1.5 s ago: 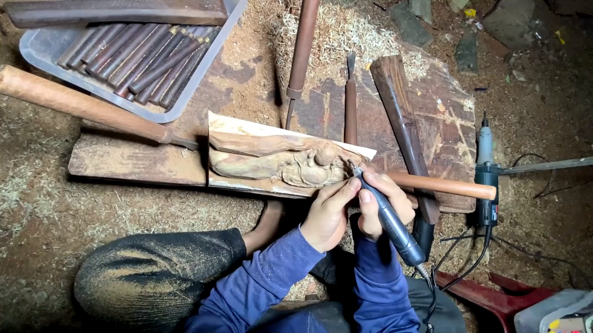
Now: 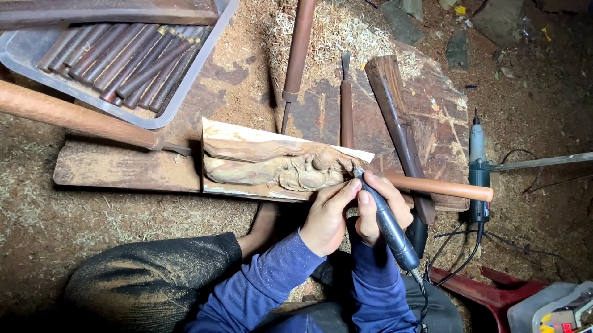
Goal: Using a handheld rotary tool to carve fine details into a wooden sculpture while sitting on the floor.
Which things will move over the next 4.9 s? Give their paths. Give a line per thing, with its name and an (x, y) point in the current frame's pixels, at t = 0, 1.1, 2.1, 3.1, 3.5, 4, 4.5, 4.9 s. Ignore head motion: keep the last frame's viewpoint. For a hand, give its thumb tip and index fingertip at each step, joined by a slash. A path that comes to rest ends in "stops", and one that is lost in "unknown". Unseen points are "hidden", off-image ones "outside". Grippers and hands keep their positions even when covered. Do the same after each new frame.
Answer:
right hand: (363, 188)/(368, 178) (364, 190)/(367, 178) (360, 193)/(365, 178) (359, 199)/(363, 182) stops

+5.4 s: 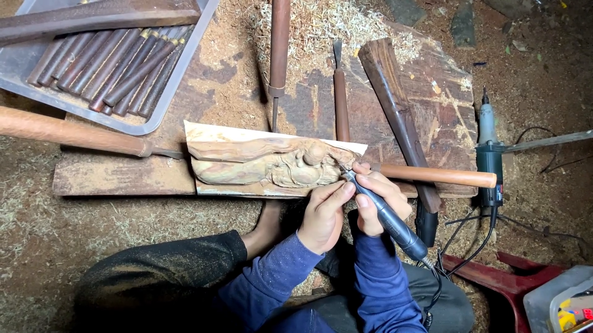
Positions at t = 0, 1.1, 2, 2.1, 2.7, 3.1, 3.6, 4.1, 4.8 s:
dark blue handheld rotary tool: (389, 218) (392, 216) (398, 210) (397, 209) (399, 209) (401, 209) (402, 209) stops
left hand: (354, 182)/(363, 185) (356, 184)/(364, 190) (363, 183)/(370, 191) (362, 182)/(372, 190) (366, 181)/(375, 186) (367, 181)/(376, 186) (368, 181)/(377, 185) (369, 180)/(377, 188) (377, 176)/(389, 184)
right hand: (356, 196)/(357, 179) (362, 196)/(362, 178) (371, 194)/(366, 176) (369, 193)/(365, 176) (370, 193)/(367, 176) (370, 195)/(365, 177) (372, 195)/(367, 177) (375, 193)/(370, 175) (375, 191)/(370, 174)

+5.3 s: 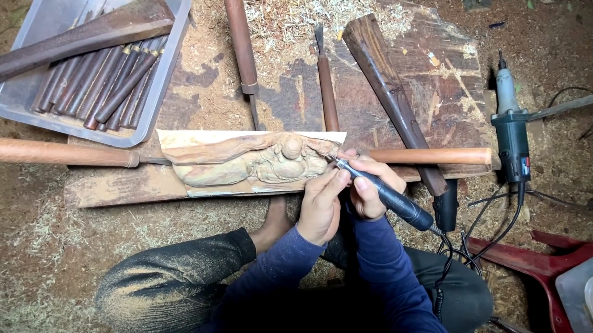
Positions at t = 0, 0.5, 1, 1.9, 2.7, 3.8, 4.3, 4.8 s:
dark blue handheld rotary tool: (387, 195) (386, 196) (387, 195) (385, 195) (383, 196) (365, 208) (362, 212) (370, 211)
left hand: (349, 168)/(360, 182) (349, 169)/(359, 186) (349, 168)/(361, 182) (349, 166)/(360, 182) (349, 166)/(360, 182) (330, 169)/(345, 170) (328, 172)/(341, 176) (337, 178)/(347, 176)
right hand: (358, 179)/(353, 163) (356, 181)/(350, 165) (358, 181)/(354, 164) (357, 179)/(353, 163) (356, 180)/(353, 163) (333, 186)/(336, 169) (332, 188)/(335, 172) (337, 188)/(343, 171)

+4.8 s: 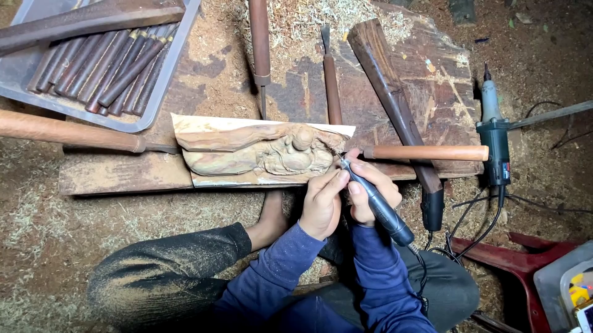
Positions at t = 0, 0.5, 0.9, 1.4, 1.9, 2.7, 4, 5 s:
dark blue handheld rotary tool: (378, 203) (380, 199) (381, 198) (382, 200) (385, 200) (383, 197) stops
left hand: (347, 171)/(356, 170) (352, 167)/(363, 162) (354, 166)/(364, 159) (353, 170)/(363, 162) (353, 171)/(364, 165) (357, 165)/(368, 159) (357, 161)/(367, 167) (356, 163)/(364, 174)
right hand: (348, 181)/(352, 165) (355, 178)/(360, 162) (356, 175)/(361, 160) (358, 178)/(360, 164) (358, 180)/(360, 164) (362, 173)/(367, 158) (364, 171)/(365, 155) (369, 172)/(368, 155)

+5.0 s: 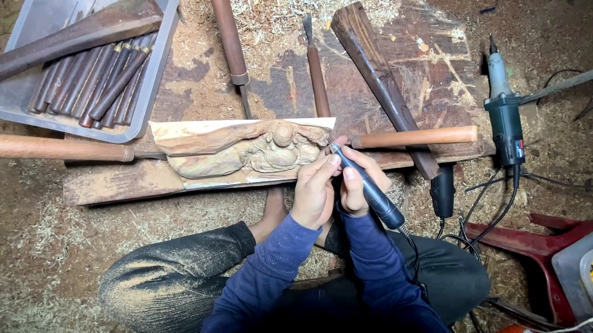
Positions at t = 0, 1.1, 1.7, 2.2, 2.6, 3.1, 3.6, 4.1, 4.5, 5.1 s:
dark blue handheld rotary tool: (369, 187) (365, 189) (364, 187) (364, 186) (367, 185) (366, 186) (361, 189) stops
left hand: (337, 157)/(346, 168) (335, 159)/(347, 160) (333, 155)/(345, 159) (335, 152)/(346, 162) (339, 150)/(346, 165) (336, 154)/(343, 172) (335, 155)/(349, 152) (330, 152)/(343, 147) stops
right hand: (349, 166)/(349, 147) (344, 167)/(344, 150) (343, 170)/(343, 150) (342, 169)/(342, 149) (345, 165)/(343, 144) (344, 163)/(344, 146) (338, 172)/(342, 149) stops

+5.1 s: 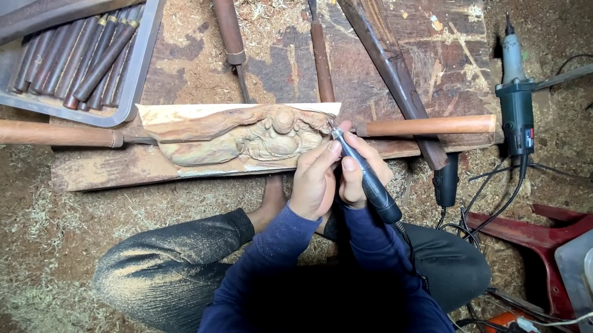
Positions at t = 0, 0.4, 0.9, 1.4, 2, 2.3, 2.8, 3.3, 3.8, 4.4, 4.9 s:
dark blue handheld rotary tool: (368, 178) (369, 177) (369, 176) (372, 174) (379, 174) (379, 175) (376, 177) (377, 177) (380, 175) (382, 174) (382, 180)
left hand: (339, 140)/(353, 138) (339, 139)/(354, 137) (341, 140)/(355, 138) (341, 143)/(354, 140) (345, 144)/(352, 159) (346, 145)/(355, 157) (342, 146)/(355, 150) (342, 148)/(354, 154) (347, 145)/(356, 157) (348, 144)/(360, 150) (348, 148)/(358, 158)
right hand: (343, 160)/(347, 137) (345, 160)/(347, 137) (345, 158)/(348, 137) (348, 154)/(349, 134) (357, 152)/(356, 133) (356, 154)/(357, 133) (353, 156)/(355, 136) (353, 158)/(355, 138) (357, 154)/(357, 133) (360, 154)/(359, 132) (360, 160)/(363, 137)

